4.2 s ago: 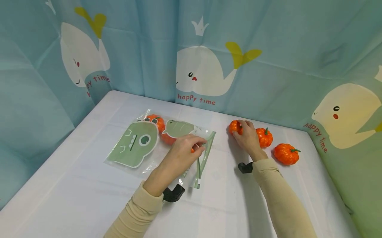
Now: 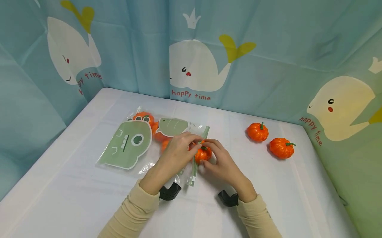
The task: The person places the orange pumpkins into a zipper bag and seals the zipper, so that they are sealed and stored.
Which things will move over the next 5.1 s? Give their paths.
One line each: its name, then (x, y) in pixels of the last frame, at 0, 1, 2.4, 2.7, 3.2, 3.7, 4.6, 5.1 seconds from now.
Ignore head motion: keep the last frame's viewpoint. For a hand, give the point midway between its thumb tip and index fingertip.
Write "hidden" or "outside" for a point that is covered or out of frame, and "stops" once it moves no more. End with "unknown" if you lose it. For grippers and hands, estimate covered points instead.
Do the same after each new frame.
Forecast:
small orange pumpkin: (202, 153) (194, 158) hidden (171, 150) (168, 148) stops
left hand: (201, 144) (203, 145) (203, 144) (206, 145) (204, 144) (204, 144) (194, 148) (194, 150)
right hand: (201, 153) (194, 160) (195, 162) (196, 166) (206, 155) (222, 148) (251, 133) (257, 131)

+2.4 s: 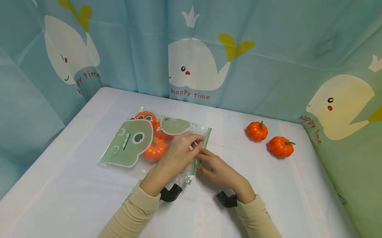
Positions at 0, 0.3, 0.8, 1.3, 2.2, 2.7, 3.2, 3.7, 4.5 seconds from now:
left hand: (202, 143) (205, 144) (203, 143) (203, 144) (193, 148) (194, 149) (196, 146) (196, 144) (197, 143)
right hand: (194, 162) (195, 165) (205, 155) (222, 147) (250, 132) (257, 130) (257, 129) (256, 129) (255, 133)

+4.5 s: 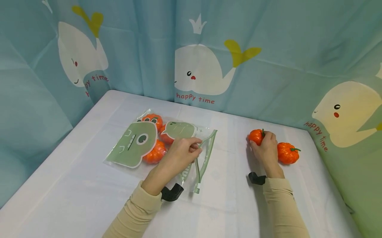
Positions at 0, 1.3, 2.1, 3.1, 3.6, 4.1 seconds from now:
small orange pumpkin: (258, 138) (244, 142) (228, 148) (212, 152) (207, 156) (206, 155)
right hand: (259, 138) (246, 141) (227, 147) (210, 152) (205, 155) (210, 155)

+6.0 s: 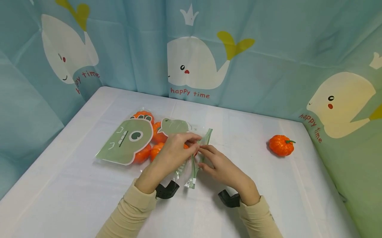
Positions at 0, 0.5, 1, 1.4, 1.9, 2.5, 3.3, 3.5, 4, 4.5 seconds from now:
small orange pumpkin: (281, 145) (281, 145) (281, 145) (281, 145) (280, 144) (280, 144) (279, 144) (276, 144) (271, 142) (263, 141)
right hand: (196, 158) (197, 157) (229, 146) (252, 141) (274, 136) (276, 140) (275, 141) (271, 141) (267, 140) (259, 140)

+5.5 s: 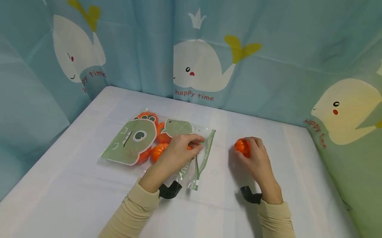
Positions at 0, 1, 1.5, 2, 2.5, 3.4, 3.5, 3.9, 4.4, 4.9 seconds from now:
small orange pumpkin: (244, 149) (221, 154) (208, 159) (207, 162) (202, 167) (200, 164) (199, 164) (196, 163) (191, 164) (190, 164)
right hand: (240, 147) (216, 154) (204, 158) (206, 162) (199, 167) (203, 162) (201, 162) (203, 167) (200, 170) (199, 174)

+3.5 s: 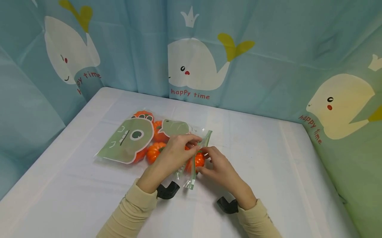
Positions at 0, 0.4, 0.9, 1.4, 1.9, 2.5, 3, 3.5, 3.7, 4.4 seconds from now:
small orange pumpkin: (195, 162) (193, 161) (188, 163) (186, 163) (185, 160) (185, 158) hidden hidden hidden (179, 146)
right hand: (198, 160) (199, 165) (196, 168) (196, 172) (196, 167) (197, 168) (200, 170) (200, 173) (199, 173) (195, 177)

